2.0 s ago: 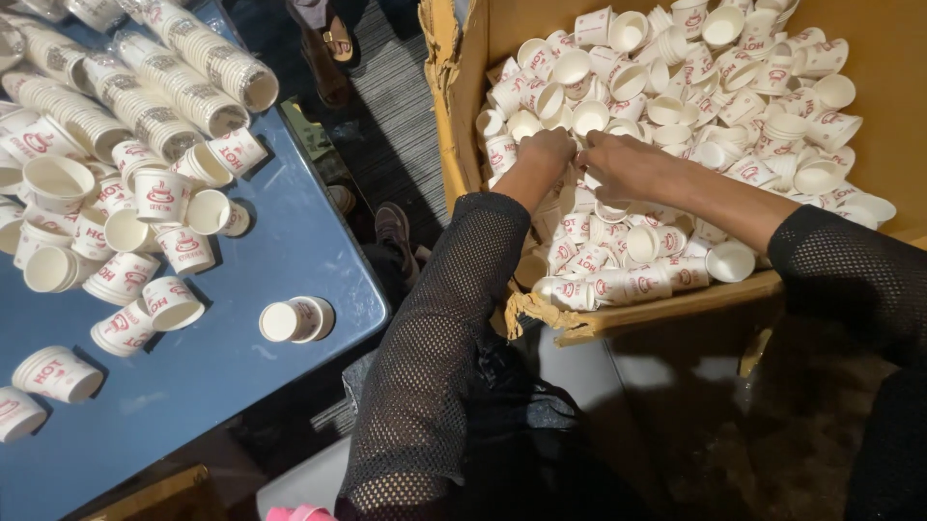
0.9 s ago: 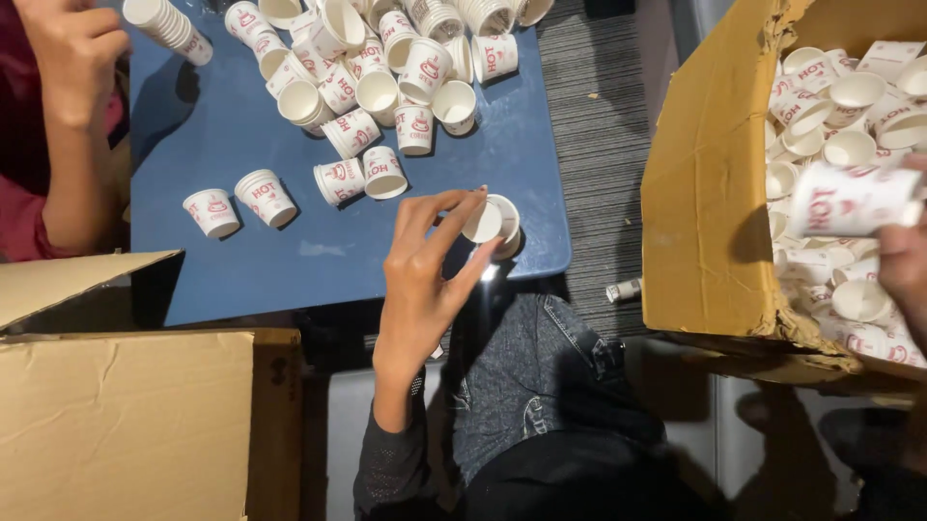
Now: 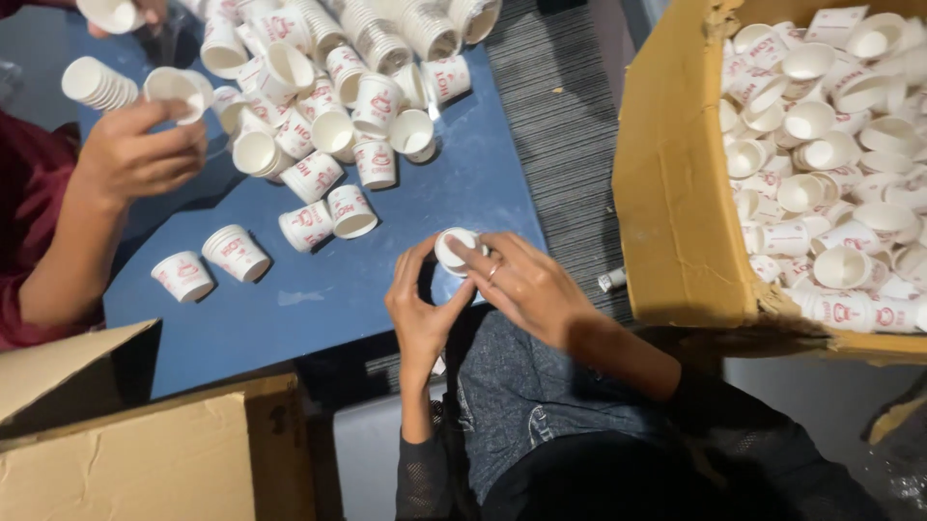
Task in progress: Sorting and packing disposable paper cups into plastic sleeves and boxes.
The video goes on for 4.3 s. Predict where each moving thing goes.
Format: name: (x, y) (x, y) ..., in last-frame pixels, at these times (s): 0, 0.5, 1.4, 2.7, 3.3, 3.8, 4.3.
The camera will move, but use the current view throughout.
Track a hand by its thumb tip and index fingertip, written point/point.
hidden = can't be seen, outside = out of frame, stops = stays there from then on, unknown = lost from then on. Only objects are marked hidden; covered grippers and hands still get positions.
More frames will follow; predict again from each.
white paper cup with red print: hidden hidden hidden hidden (836, 120) (759, 206) (446, 255)
white paper cup with red print: hidden hidden hidden hidden (852, 127) (855, 133) (805, 183)
left hand: (471, 278)/(442, 240) (464, 297)/(388, 277) (721, 208)/(724, 202) (895, 122)/outside (819, 155)/(871, 63) (745, 271)/(744, 181) (471, 278)/(428, 239)
right hand: (475, 282)/(452, 239) (745, 233)/(741, 212) (771, 277)/(739, 244) (811, 255)/(802, 223) (832, 150)/(860, 96) (847, 161)/(862, 98) (753, 259)/(769, 178)

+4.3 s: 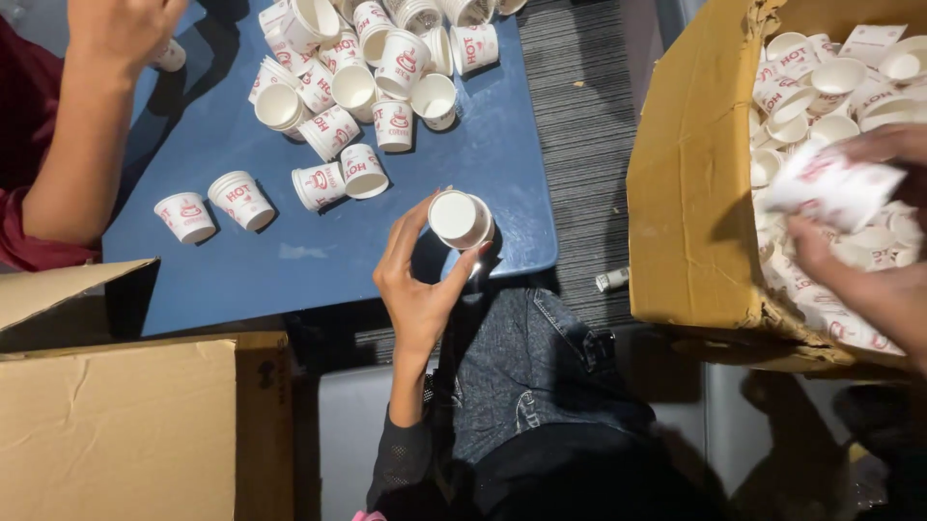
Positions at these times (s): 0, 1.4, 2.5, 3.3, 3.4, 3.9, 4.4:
stack of white paper cups: (472, 232) (472, 232) (472, 232) (479, 234) (481, 229) (475, 229) (499, 227)
white paper cup with red print: (833, 185) (548, 197) (548, 197) hidden hidden hidden hidden
white paper cup with red print: hidden hidden outside (474, 226) (480, 221) hidden hidden
white paper cup with red print: hidden hidden hidden (757, 226) (644, 235) (469, 213) (466, 213)
left hand: (479, 245)/(443, 200) (723, 302)/(733, 281) (897, 224)/outside (511, 240)/(474, 197) (513, 232)/(478, 191) (504, 227)/(480, 202) (508, 264)/(414, 199)
right hand: (767, 256)/(796, 177) (878, 246)/(888, 217) (897, 233)/(907, 202) (718, 258)/(749, 186) (627, 276)/(644, 202) (462, 244)/(473, 190) (673, 284)/(678, 243)

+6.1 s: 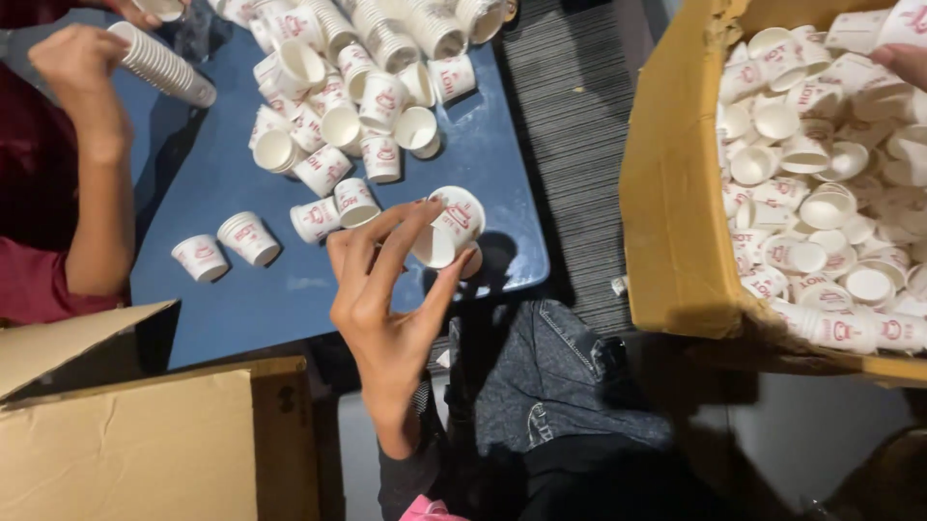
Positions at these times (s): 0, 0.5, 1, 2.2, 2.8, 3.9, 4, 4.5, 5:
stack of white paper cups: (463, 256) (463, 256) (452, 251) (446, 239) stops
white paper cup with red print: (446, 227) (431, 249) hidden hidden hidden hidden hidden hidden hidden
white paper cup with red print: hidden (566, 235) (429, 242) (514, 209) (514, 209) hidden hidden hidden hidden
white paper cup with red print: hidden hidden hidden hidden (764, 264) (749, 239) (624, 250) (433, 222) (390, 232)
left hand: (470, 253)/(434, 204) (452, 264)/(420, 208) (455, 266)/(432, 227) (745, 229)/(748, 219) (751, 234)/(775, 212) (436, 258)/(390, 184) (440, 258)/(395, 186) (439, 267)/(406, 221) (387, 301)/(338, 266)

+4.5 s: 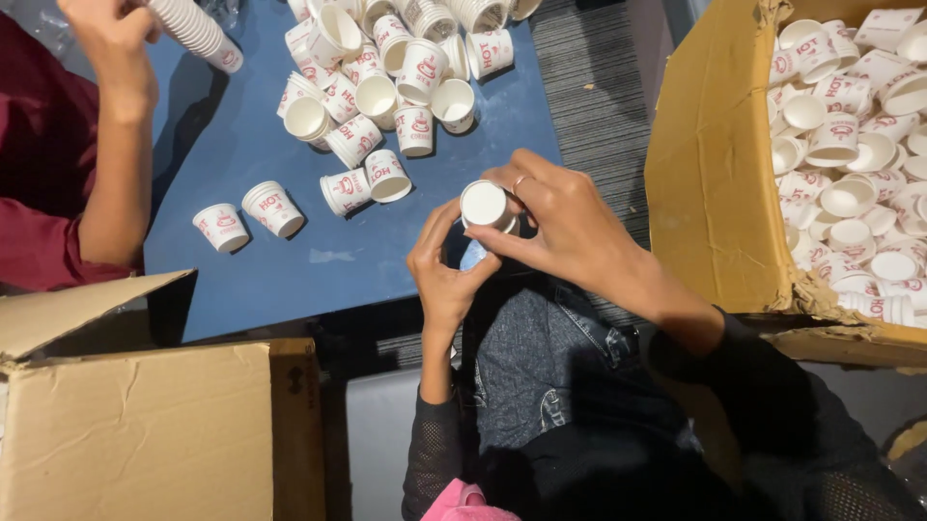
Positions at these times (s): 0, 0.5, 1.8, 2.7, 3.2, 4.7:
white paper cup with red print: (487, 205) (441, 213) (441, 213) hidden hidden hidden
white paper cup with red print: hidden hidden hidden (481, 215) (502, 209) hidden
white paper cup with red print: hidden hidden hidden (903, 70) (682, 214) (416, 236)
left hand: (499, 247)/(470, 200) (453, 276)/(406, 239) (812, 117)/(826, 77) (487, 252)/(460, 183) (512, 235)/(496, 176) (798, 179)/(823, 175)
right hand: (475, 231)/(485, 180) (652, 345)/(656, 287) (841, 156)/(804, 132) (879, 106)/outside (663, 245)/(696, 174) (862, 200)/(853, 166)

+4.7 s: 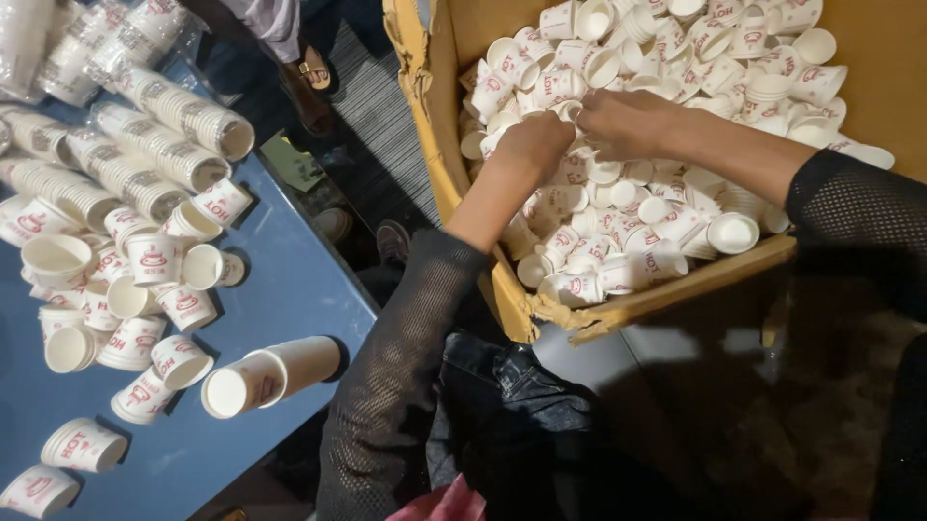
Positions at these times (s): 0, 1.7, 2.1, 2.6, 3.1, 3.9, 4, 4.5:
stack of white paper cups: (280, 372) (280, 372) (285, 347) (293, 346) stops
clear plastic sleeve: hidden hidden hidden hidden hidden (568, 383) (534, 391) (428, 494)
white paper cup with red print: hidden (547, 139) (231, 357) (250, 371) stops
left hand: (547, 158)/(564, 146) (223, 419)/(154, 377) (288, 377)/(237, 345) (289, 377)/(239, 362) (453, 399)/(445, 399) (543, 405)/(510, 347) (535, 417)/(496, 357) (389, 453)/(381, 452)
right hand: (601, 152)/(581, 127) (545, 198)/(524, 135) (255, 394)/(229, 329) (412, 410)/(401, 372) (720, 314)/(731, 305) (572, 379)/(574, 364) (545, 382)/(550, 368) (468, 428)/(454, 430)

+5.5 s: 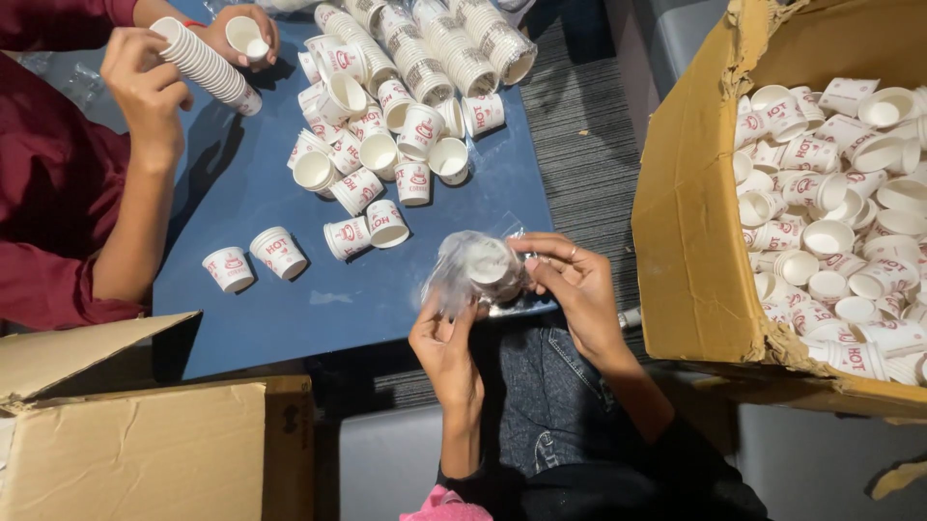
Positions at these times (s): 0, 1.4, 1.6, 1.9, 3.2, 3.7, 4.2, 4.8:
stack of white paper cups: (492, 269) (501, 260) (523, 293) (551, 277) (553, 266) (528, 266) (543, 271) (550, 273)
clear plastic sleeve: (471, 272) (498, 246) (521, 282) (551, 286) (556, 278) (527, 272) (543, 271) (550, 270)
left hand: (469, 300)/(455, 278) (500, 280)/(478, 242) (522, 306)/(490, 259) (547, 365)/(530, 313) (536, 374)/(525, 346) (524, 323)/(543, 277) (570, 344)/(568, 297) (552, 344)/(569, 300)
right hand: (531, 264)/(519, 246) (521, 345)/(533, 280) (523, 360)/(527, 299) (548, 338)/(559, 283) (577, 321)/(581, 280) (570, 366)/(555, 325) (564, 325)/(571, 302) (563, 324)/(578, 309)

